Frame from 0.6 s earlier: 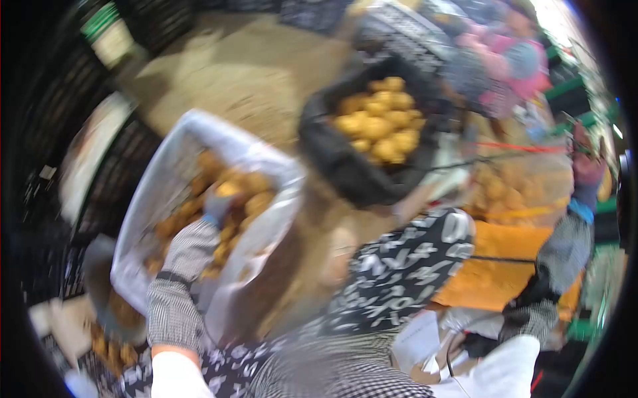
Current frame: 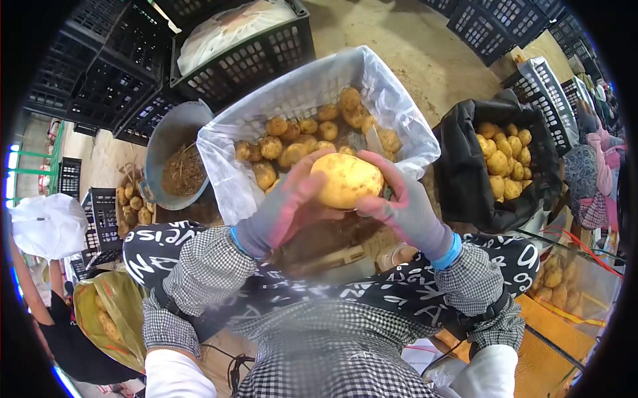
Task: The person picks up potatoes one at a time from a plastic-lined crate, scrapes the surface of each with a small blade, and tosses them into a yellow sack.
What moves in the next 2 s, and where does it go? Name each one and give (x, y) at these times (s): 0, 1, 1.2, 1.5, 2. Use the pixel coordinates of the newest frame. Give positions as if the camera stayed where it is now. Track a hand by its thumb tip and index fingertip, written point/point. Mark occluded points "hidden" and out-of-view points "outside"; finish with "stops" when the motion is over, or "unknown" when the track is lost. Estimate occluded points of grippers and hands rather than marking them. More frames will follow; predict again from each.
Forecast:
large yellow potato: (347, 180) (340, 181) (337, 190) (336, 193) (334, 185)
small scraping blade: hidden (366, 169) (353, 180) (349, 181) (342, 190)
left hand: (331, 180)/(333, 151) (328, 180)/(337, 168) (323, 179)/(344, 175) (317, 179)/(339, 177) (309, 165)/(340, 175)
right hand: (365, 201)/(363, 156) (376, 189)/(369, 160) (368, 200)/(360, 166) (362, 201)/(353, 169) (356, 211)/(345, 182)

